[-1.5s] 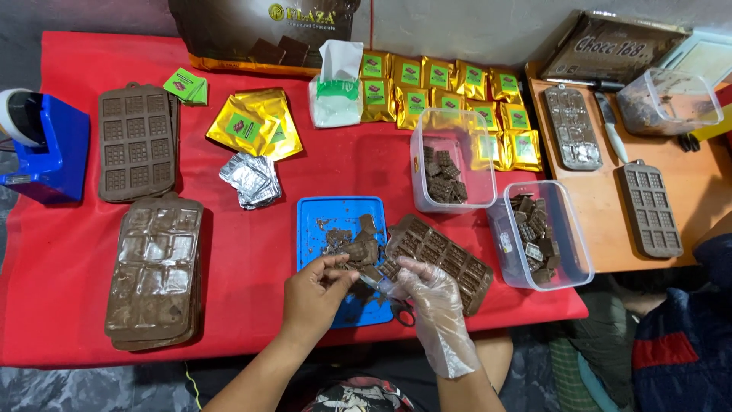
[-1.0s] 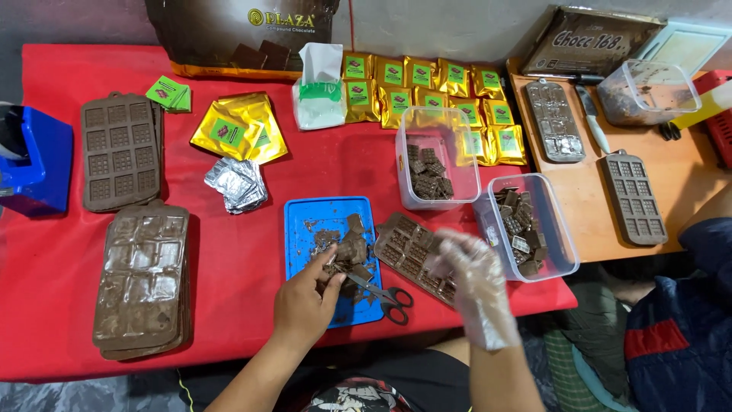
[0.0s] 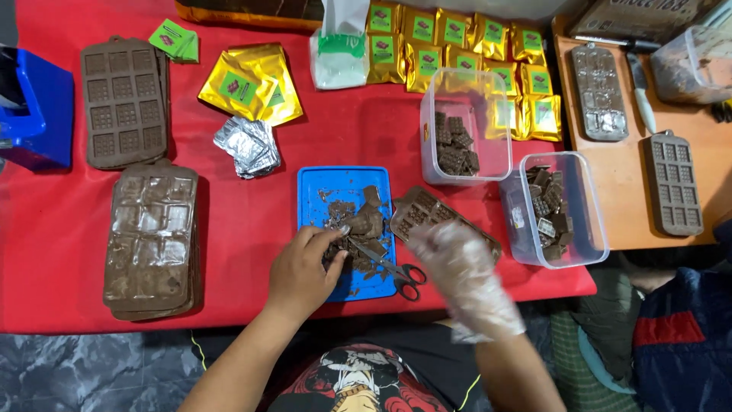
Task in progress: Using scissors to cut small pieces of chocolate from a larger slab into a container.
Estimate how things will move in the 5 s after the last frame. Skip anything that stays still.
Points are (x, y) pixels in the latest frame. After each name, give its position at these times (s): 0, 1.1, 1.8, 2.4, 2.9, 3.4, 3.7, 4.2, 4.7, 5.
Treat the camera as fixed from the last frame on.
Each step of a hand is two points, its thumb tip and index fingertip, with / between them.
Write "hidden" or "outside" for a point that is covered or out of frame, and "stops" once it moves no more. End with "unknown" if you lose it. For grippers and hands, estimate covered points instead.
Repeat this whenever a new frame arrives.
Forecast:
black-handled scissors: (391, 269) (394, 273) (394, 269) (393, 277) (395, 276) (390, 280) (393, 276) (394, 274) (415, 265) (425, 267)
left hand: (343, 254)/(338, 234) (342, 262)/(340, 242) (359, 286)/(362, 265) (351, 285)/(366, 262) (345, 281)/(350, 253) (341, 285)/(345, 242) (338, 288)/(345, 247) (344, 291)/(357, 259) (353, 278)/(354, 259) (380, 270)/(367, 251)
right hand: (423, 233)/(425, 230) (402, 290)/(414, 287) (407, 292)/(423, 274) (398, 294)/(422, 277) (405, 303)/(427, 281) (400, 302)/(421, 280) (401, 294)/(424, 275) (399, 292)/(424, 272) (423, 289)/(452, 278) (426, 292)/(459, 282)

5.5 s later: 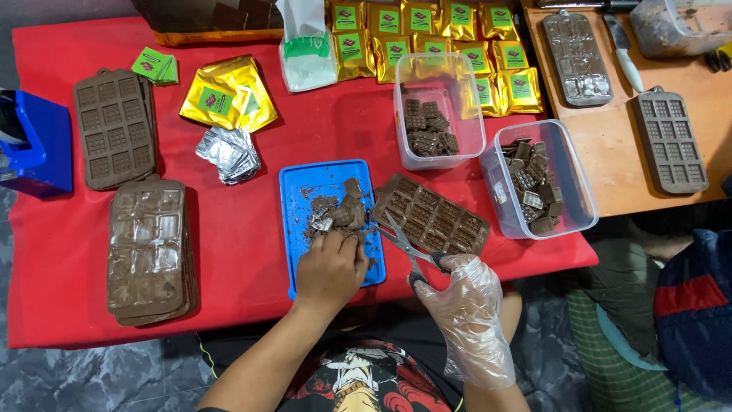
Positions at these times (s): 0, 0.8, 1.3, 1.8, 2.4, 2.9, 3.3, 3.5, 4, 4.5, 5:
black-handled scissors: (409, 251) (390, 284) (369, 293) (364, 292) stops
left hand: (358, 247)/(352, 245) (329, 246)/(331, 228) (335, 250)/(339, 246) (338, 254)/(332, 231) (339, 255)/(332, 235) (338, 254)/(329, 236) (337, 254)/(328, 237) (340, 255)/(331, 237) (338, 254)/(331, 248) (333, 252)/(327, 217) (342, 256)/(338, 228)
right hand: (416, 276)/(444, 263) (382, 310)/(393, 307) (367, 313)/(370, 324) (369, 316)/(363, 321) (362, 310)/(360, 323) (356, 316)/(367, 327) (366, 320)/(366, 325) (366, 305)/(366, 317) (368, 302)/(371, 311) (363, 306)/(366, 313) (364, 313)/(367, 317)

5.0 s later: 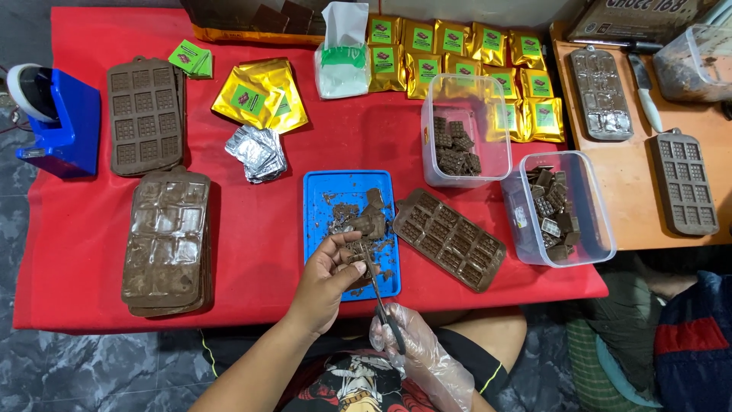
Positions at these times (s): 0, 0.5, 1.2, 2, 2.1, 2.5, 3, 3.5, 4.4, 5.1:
left hand: (362, 265)/(359, 236) (359, 260)/(351, 237) (358, 262)/(350, 241) (359, 264)/(350, 244) (358, 265)/(349, 245) (357, 264)/(346, 252) (357, 263)/(346, 254) (353, 259)/(356, 243) (354, 262)/(348, 239) (353, 261)/(345, 241)

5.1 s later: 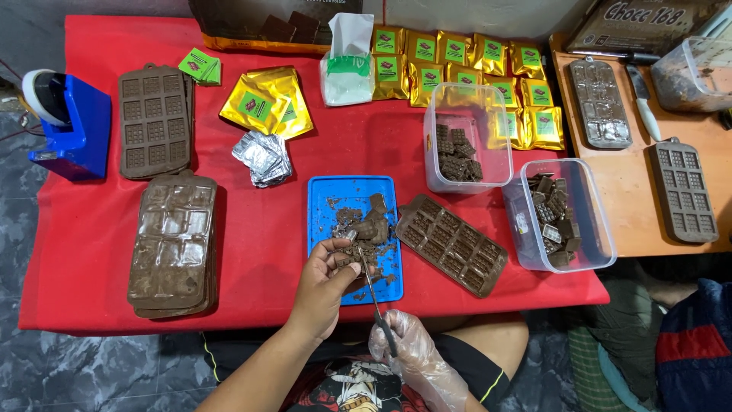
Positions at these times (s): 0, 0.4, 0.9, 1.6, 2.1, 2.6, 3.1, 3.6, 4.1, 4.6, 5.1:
black-handled scissors: (376, 303) (375, 302) (383, 290) (391, 284) (395, 293) (383, 300) (378, 302) (377, 302) (379, 302) (380, 304) (384, 298)
left hand: (357, 265)/(349, 245) (362, 268)/(353, 248) (353, 265)/(339, 243) (349, 262)/(333, 241) (353, 264)/(350, 245) (358, 266)/(354, 235) (359, 266)/(354, 243) (358, 264)/(352, 243) (360, 266)/(353, 243) (362, 268)/(349, 252) (353, 263)/(357, 247)
right hand: (371, 337)/(383, 341) (372, 332)/(387, 336) (383, 319)/(407, 312) (390, 312)/(418, 304) (389, 320)/(403, 318) (383, 321)/(382, 332) (378, 325)/(380, 335) (379, 325)/(387, 334) (377, 324)/(389, 332) (387, 321)/(390, 329) (389, 325)/(390, 324)

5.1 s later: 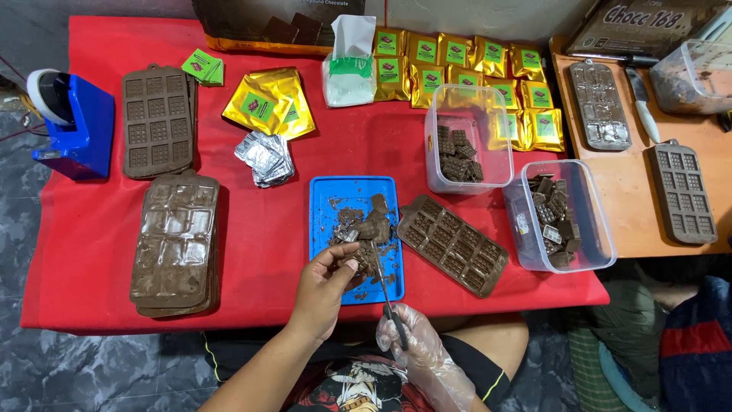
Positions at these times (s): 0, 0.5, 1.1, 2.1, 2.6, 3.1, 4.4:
left hand: (354, 263)/(359, 247) (355, 264)/(348, 244) (353, 263)/(343, 243) (358, 266)/(350, 261) (352, 261)/(350, 238) (354, 261)/(348, 243) (354, 263)/(349, 249)
right hand: (390, 325)/(391, 324) (386, 329)/(392, 332) (381, 330)/(394, 336) (386, 357)/(395, 352) unknown

